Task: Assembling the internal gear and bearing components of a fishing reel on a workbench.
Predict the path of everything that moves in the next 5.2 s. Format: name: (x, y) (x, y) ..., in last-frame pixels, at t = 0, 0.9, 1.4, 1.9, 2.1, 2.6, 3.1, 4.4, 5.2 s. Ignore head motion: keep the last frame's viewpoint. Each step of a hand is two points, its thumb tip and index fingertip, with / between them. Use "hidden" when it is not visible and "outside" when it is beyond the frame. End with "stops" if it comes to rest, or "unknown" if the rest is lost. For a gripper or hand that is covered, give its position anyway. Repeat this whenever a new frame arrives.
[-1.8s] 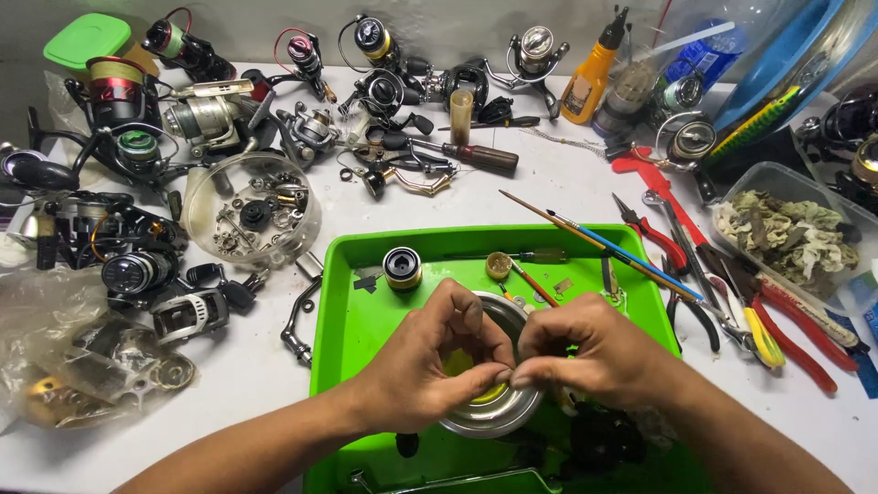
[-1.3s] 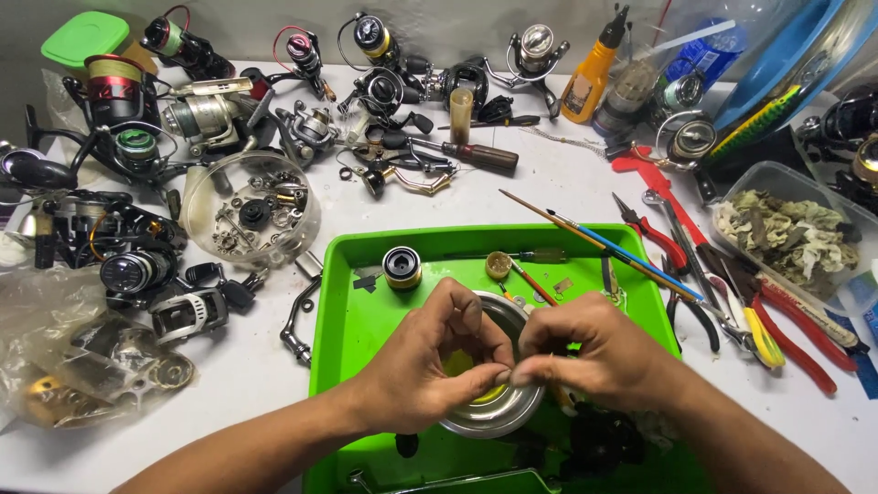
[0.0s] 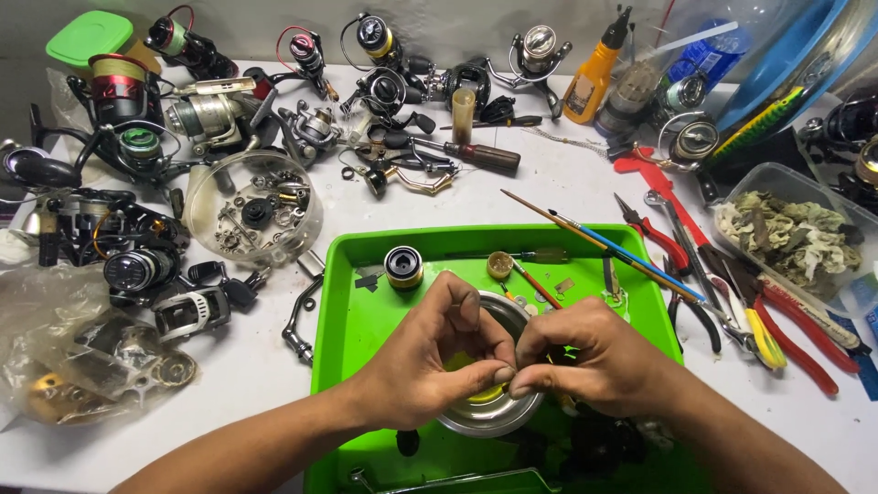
tiny metal reel part: (512, 379) (519, 360) (511, 368) stops
left hand: (504, 367)/(467, 329) (501, 362)/(459, 316) (500, 358)/(461, 322) (499, 359)/(459, 325) (502, 358)/(460, 324) (502, 358)/(462, 324) (502, 361)/(463, 327) (494, 352)/(456, 314) (497, 356)/(459, 318)
right hand: (510, 392)/(526, 380) (528, 360)/(539, 352) (508, 381)/(523, 370) (509, 376)/(528, 363) (512, 372)/(524, 363) (507, 380)/(523, 369) (509, 381)/(524, 367) (504, 369)/(523, 358) (508, 375)/(526, 361)

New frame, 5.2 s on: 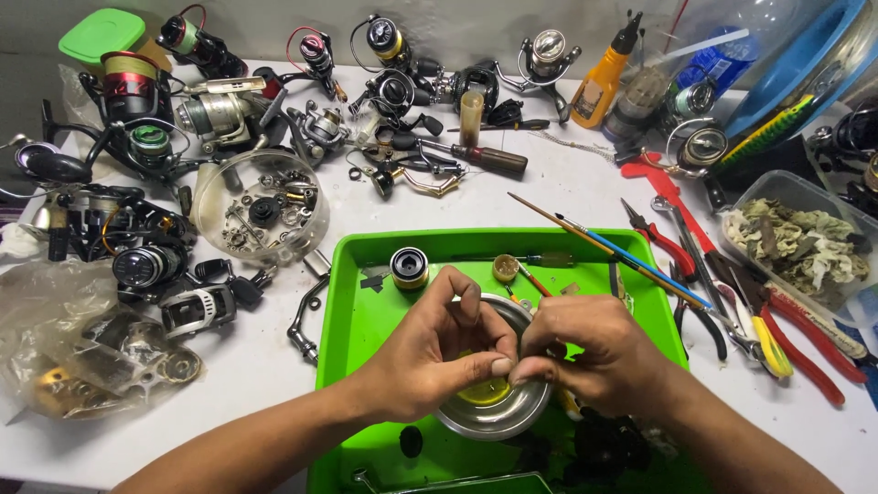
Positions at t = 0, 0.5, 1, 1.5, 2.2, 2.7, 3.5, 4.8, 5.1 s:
tiny metal reel part: (513, 369) (516, 367) (512, 373) (515, 367) (514, 364) (515, 358) (517, 341) (509, 337) (514, 348)
left hand: (503, 360)/(466, 322) (501, 358)/(465, 314) (502, 364)/(469, 318) (499, 357)/(468, 314) (504, 363)/(467, 328) (504, 354)/(463, 315) (498, 339)/(460, 302) (493, 339)/(459, 303) (496, 350)/(465, 307)
right hand: (514, 379)/(532, 366) (514, 380)/(536, 370) (509, 388)/(522, 373) (518, 377)/(539, 363) (515, 371)/(533, 359) (518, 373)/(530, 364) (527, 344)/(526, 333) (527, 351)/(519, 335) (531, 356)/(525, 347)

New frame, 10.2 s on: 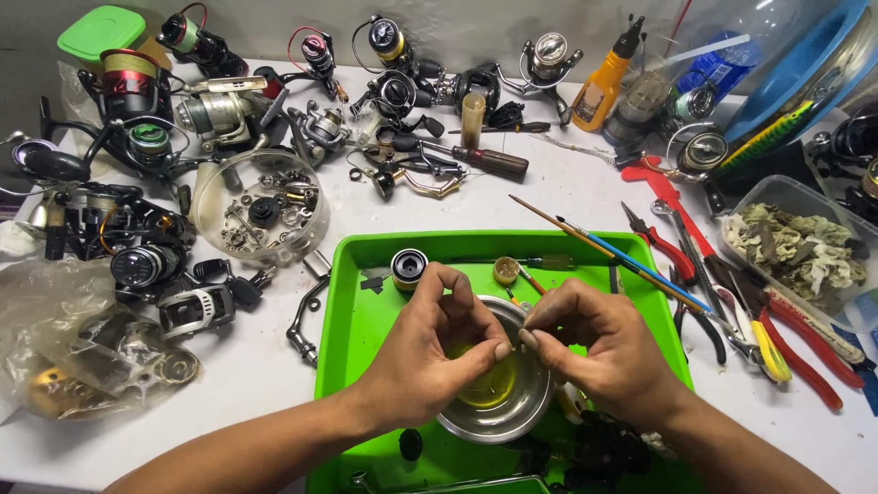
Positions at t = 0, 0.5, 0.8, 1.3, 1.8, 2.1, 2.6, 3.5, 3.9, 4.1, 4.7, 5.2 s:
tiny metal reel part: (520, 338) (512, 346) (512, 350) (510, 350) (517, 345) (518, 357) (519, 343) (512, 352) (515, 354) stops
right hand: (527, 340)/(534, 335) (519, 357)/(525, 349) (517, 357)/(525, 352) (516, 353)/(526, 352) (527, 347)/(539, 345) (520, 337)/(537, 334) (531, 344)/(528, 335) (520, 361)/(530, 354) (521, 361)/(532, 355) (523, 363)/(534, 357) stops

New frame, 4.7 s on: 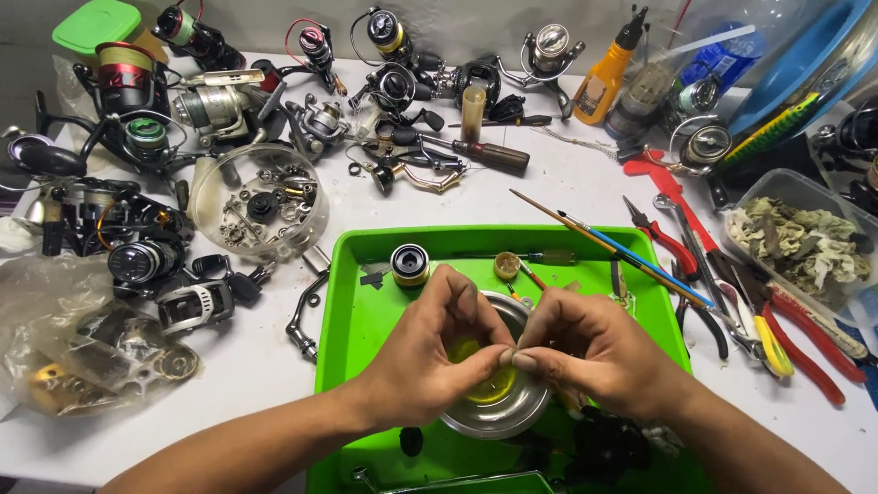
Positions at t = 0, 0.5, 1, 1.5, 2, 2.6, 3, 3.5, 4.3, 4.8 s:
tiny metal reel part: (514, 353) (518, 353) (518, 357) (520, 357) (522, 356) (520, 362) (519, 359) (518, 372) (520, 357) (522, 358)
right hand: (518, 363)/(530, 356) (521, 364)/(537, 357) (521, 367)/(537, 357) (530, 346)/(550, 343) (530, 365)/(549, 356) (525, 358)/(545, 352) (525, 360)/(542, 354) (544, 333)/(556, 322) (525, 358)/(540, 349) (528, 367)/(543, 355)

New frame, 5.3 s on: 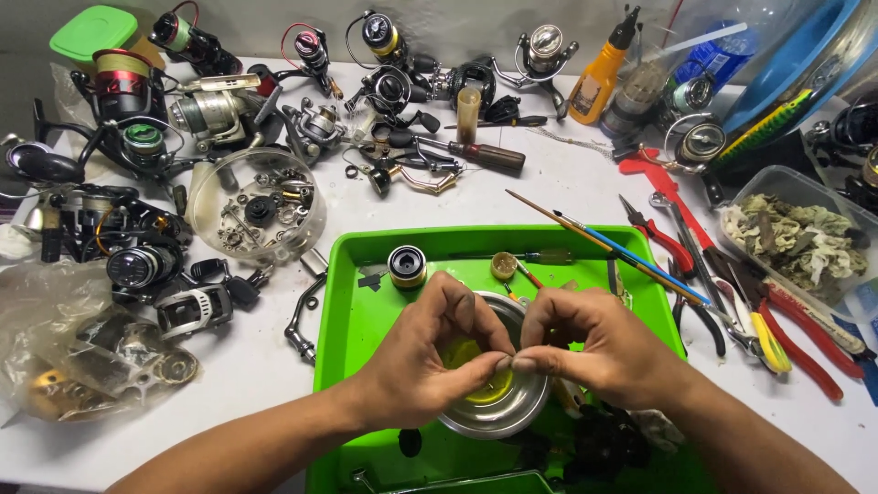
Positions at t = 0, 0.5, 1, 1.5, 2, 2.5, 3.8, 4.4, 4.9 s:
left hand: (504, 358)/(463, 330) (508, 359)/(462, 330) (508, 360)/(467, 330) (506, 356)/(471, 322) (509, 363)/(487, 335) (510, 364)/(488, 335) (508, 364)/(478, 334) (508, 363)/(471, 331) (508, 358)/(470, 329)
right hand: (515, 365)/(532, 356) (527, 358)/(542, 350) (516, 371)/(532, 360) (523, 367)/(543, 357) (515, 373)/(535, 365) (517, 377)/(539, 364) (519, 370)/(538, 359) (513, 383)/(533, 366) (518, 377)/(534, 357)

